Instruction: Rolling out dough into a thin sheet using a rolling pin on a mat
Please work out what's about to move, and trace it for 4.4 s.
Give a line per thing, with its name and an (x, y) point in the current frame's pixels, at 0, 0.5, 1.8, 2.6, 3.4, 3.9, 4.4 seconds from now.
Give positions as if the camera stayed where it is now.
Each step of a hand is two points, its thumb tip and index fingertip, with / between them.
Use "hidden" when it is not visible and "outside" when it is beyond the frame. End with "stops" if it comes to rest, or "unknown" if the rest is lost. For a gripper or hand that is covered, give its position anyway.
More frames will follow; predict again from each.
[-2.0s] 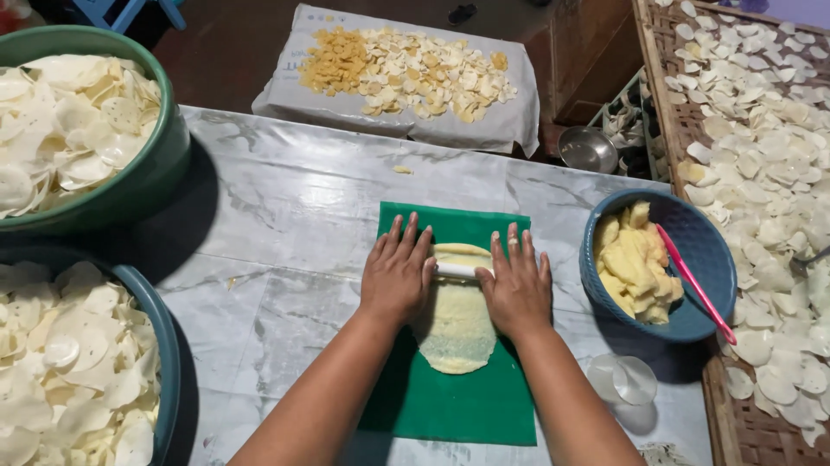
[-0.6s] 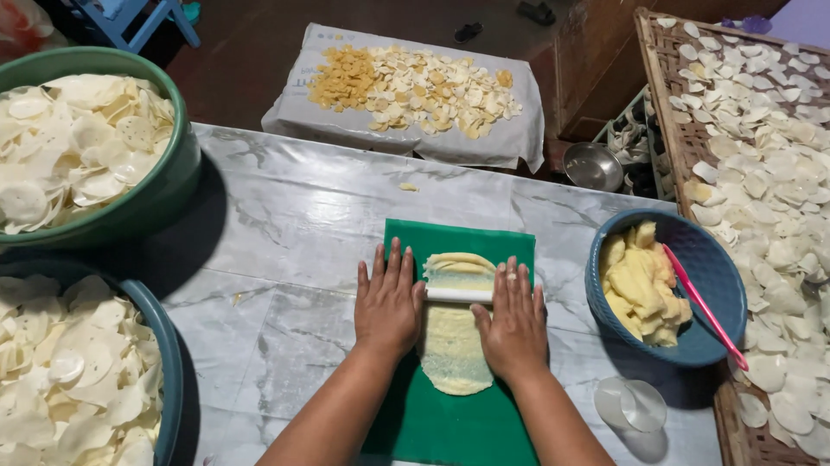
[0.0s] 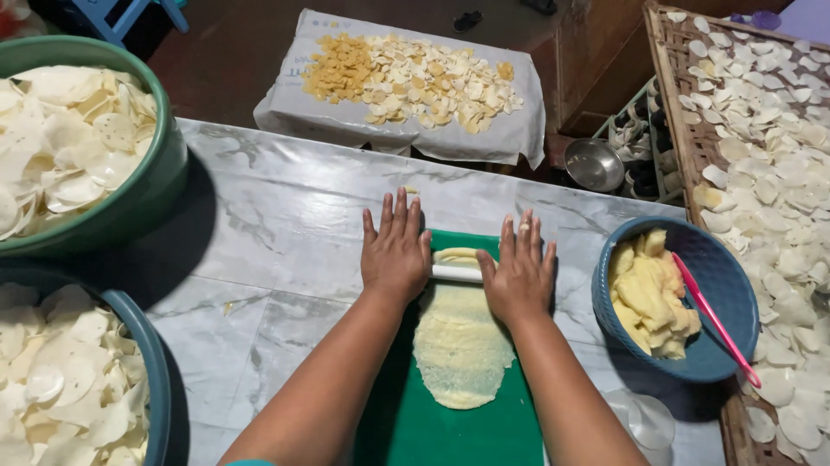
white rolling pin: (456, 273) (462, 316) (457, 376) (453, 419) (452, 418) (445, 416) (453, 322)
left hand: (431, 231)/(416, 200) (428, 257)/(412, 220) (419, 321)/(401, 277) (413, 413)/(406, 369) (417, 409)/(414, 361) (378, 408)/(395, 393) (425, 294)/(408, 259)
right hand: (476, 252)/(508, 220) (501, 259)/(521, 234) (498, 316)/(520, 286) (487, 428)/(506, 387) (488, 401)/(505, 362) (509, 442)/(493, 411) (483, 300)/(506, 268)

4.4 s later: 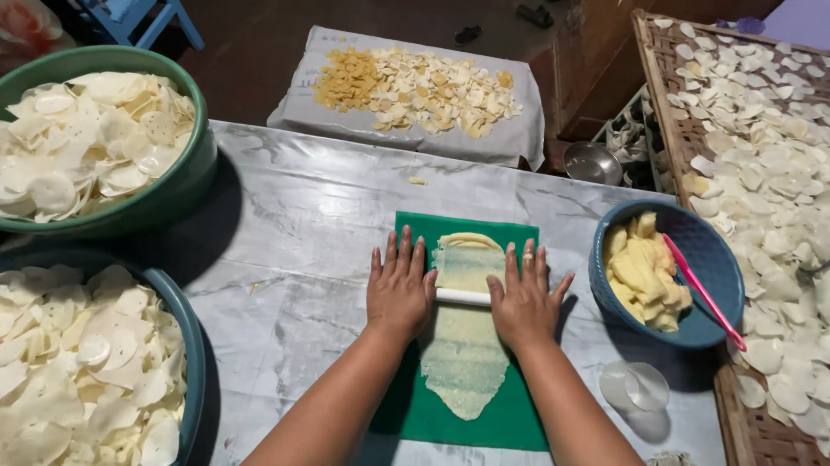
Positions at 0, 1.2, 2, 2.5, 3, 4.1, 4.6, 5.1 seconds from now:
white rolling pin: (463, 298) (454, 273) (458, 250) (456, 275) (460, 252) (462, 235) (469, 242) (470, 245)
left hand: (437, 270)/(420, 241) (436, 236)/(416, 210) (440, 216)/(423, 191) (414, 289)/(425, 270) (428, 257)/(438, 231) (433, 207)/(420, 185) (437, 225)/(429, 198) (438, 233)/(426, 203)
right hand: (490, 277)/(511, 248) (472, 246)/(491, 214) (473, 232)/(476, 205) (484, 285)/(477, 263) (492, 254)/(494, 228) (478, 215)/(499, 193) (486, 258)/(517, 224) (492, 265)/(524, 231)

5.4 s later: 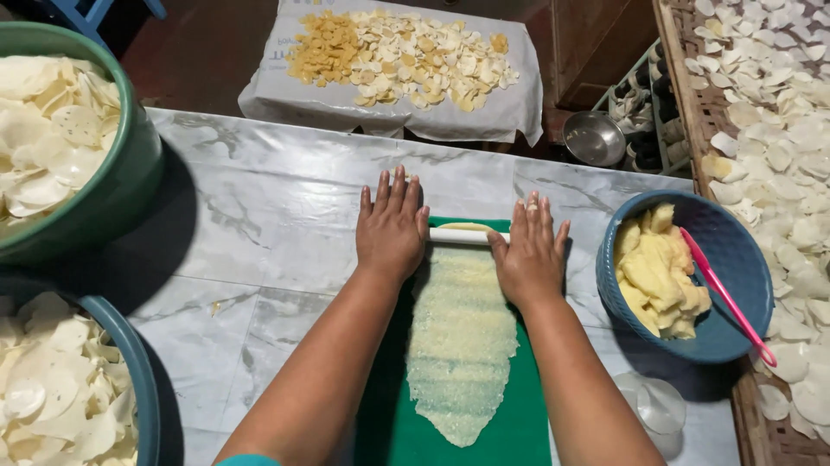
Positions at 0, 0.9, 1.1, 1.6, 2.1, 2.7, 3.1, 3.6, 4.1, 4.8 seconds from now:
white rolling pin: (460, 237) (457, 287) (464, 289) (454, 318) (450, 339) (456, 367) (457, 385) (457, 420) (461, 437) (350, 291)
left hand: (428, 211)/(414, 181) (418, 276)/(405, 238) (426, 263)/(402, 225) (415, 302)/(409, 262) (413, 308)/(403, 268) (421, 323)/(407, 280) (417, 340)/(396, 292) (422, 417)/(417, 369) (416, 446)/(423, 406) (343, 364)/(336, 341)
right hand: (489, 238)/(521, 206) (492, 293)/(515, 256) (512, 262)/(534, 238) (491, 309)/(507, 277) (488, 307)/(501, 272) (494, 319)/(507, 286) (498, 341)/(518, 302) (496, 412)/(501, 372) (502, 442)/(510, 398) (667, 290)/(673, 280)

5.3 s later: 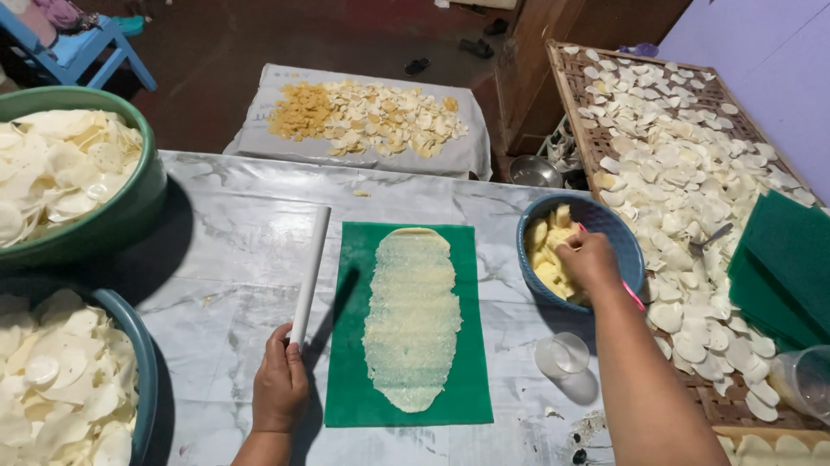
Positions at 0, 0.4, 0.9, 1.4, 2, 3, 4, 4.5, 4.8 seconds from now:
white rolling pin: (309, 283) (300, 286) (295, 284) (319, 297) (314, 293) (358, 318) (351, 322) (355, 325) (355, 344)
wedge-shaped piece of yellow dough: (567, 242) (610, 231) (356, 316) (352, 322) (350, 316) (344, 313) (345, 311) (346, 311) (349, 320)
left hand: (293, 348)/(291, 327) (283, 350)/(281, 329) (280, 349)/(277, 323) (289, 357)/(291, 333) (285, 356)/(289, 331) (310, 324)/(307, 289) (313, 326)/(304, 284) (318, 313)/(315, 283) (314, 344)/(311, 307)
right hand: (560, 247)/(561, 250) (623, 227)/(626, 235) (366, 313)/(371, 312) (378, 315)/(379, 314) (347, 332)/(357, 335) (371, 335)/(388, 295) (374, 336)/(384, 298) (372, 321)/(389, 289) (380, 352)/(393, 313)

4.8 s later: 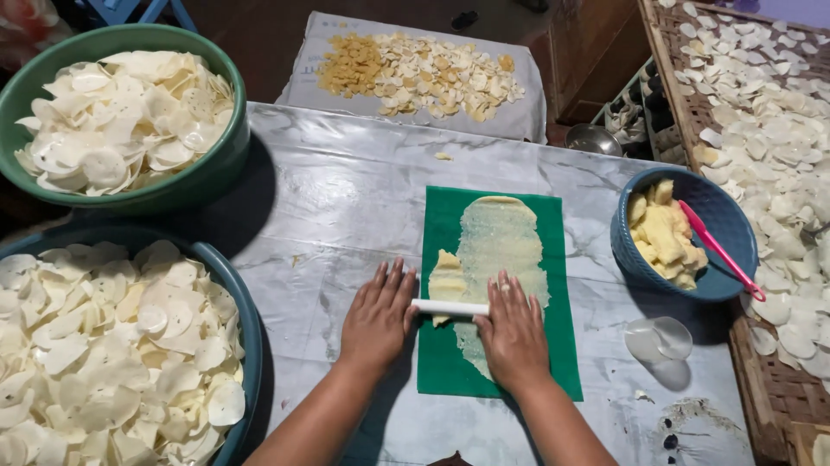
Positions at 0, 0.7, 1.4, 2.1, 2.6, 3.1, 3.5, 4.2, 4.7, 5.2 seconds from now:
white rolling pin: (454, 308) (453, 280) (447, 266) (448, 284) (457, 246) (453, 243) (462, 250) (462, 249) (461, 272) (452, 315)
wedge-shaped piece of yellow dough: (445, 285) (440, 291) (436, 287) (438, 276) (438, 287) (438, 285) (442, 269) (445, 276) (448, 262) (445, 279)
left hand: (415, 305)/(412, 269) (416, 244)/(404, 215) (417, 249)/(405, 219) (408, 289)/(408, 255) (415, 251)/(427, 223) (430, 226)/(420, 201) (427, 254)/(423, 216) (436, 207)/(419, 178) (419, 230)/(405, 193) (393, 315)/(404, 294)
right hand: (478, 317)/(489, 280) (465, 253)/(483, 224) (462, 253)/(473, 220) (475, 289)/(476, 260) (476, 255)/(484, 227) (462, 238)/(485, 211) (466, 276)/(492, 233) (479, 223)/(500, 202) (490, 257)/(503, 233) (486, 340)/(482, 307)

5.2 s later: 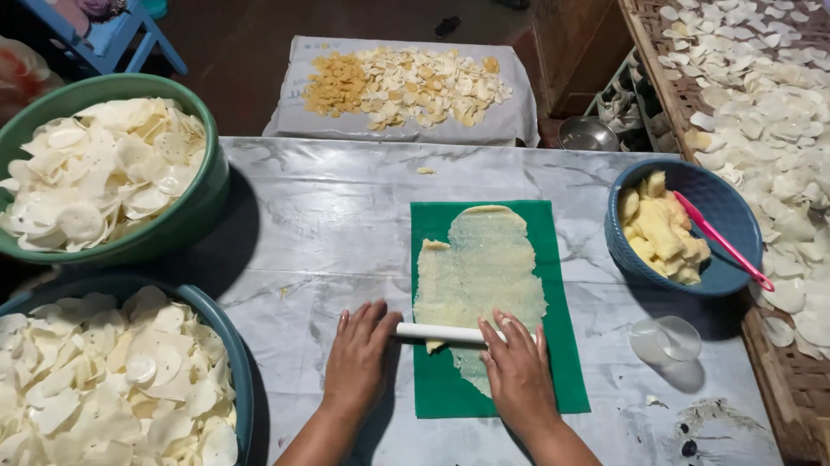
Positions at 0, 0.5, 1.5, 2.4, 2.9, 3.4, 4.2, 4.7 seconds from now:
white rolling pin: (447, 333) (445, 253) (447, 275) (460, 337) (464, 352) (467, 362) (405, 300) (402, 297)
left hand: (388, 339)/(397, 316) (387, 253)/(403, 239) (403, 274)/(400, 261) (407, 346)/(404, 308) (413, 372)/(409, 337) (407, 380)/(412, 360) (363, 350)/(360, 335) (362, 347)/(356, 331)
right hand: (485, 354)/(478, 321) (485, 266)/(472, 241) (481, 273)/(482, 270) (482, 357)/(487, 314) (489, 377)/(496, 338) (579, 334)/(574, 331) (660, 230)/(672, 229) (607, 218)/(627, 191)

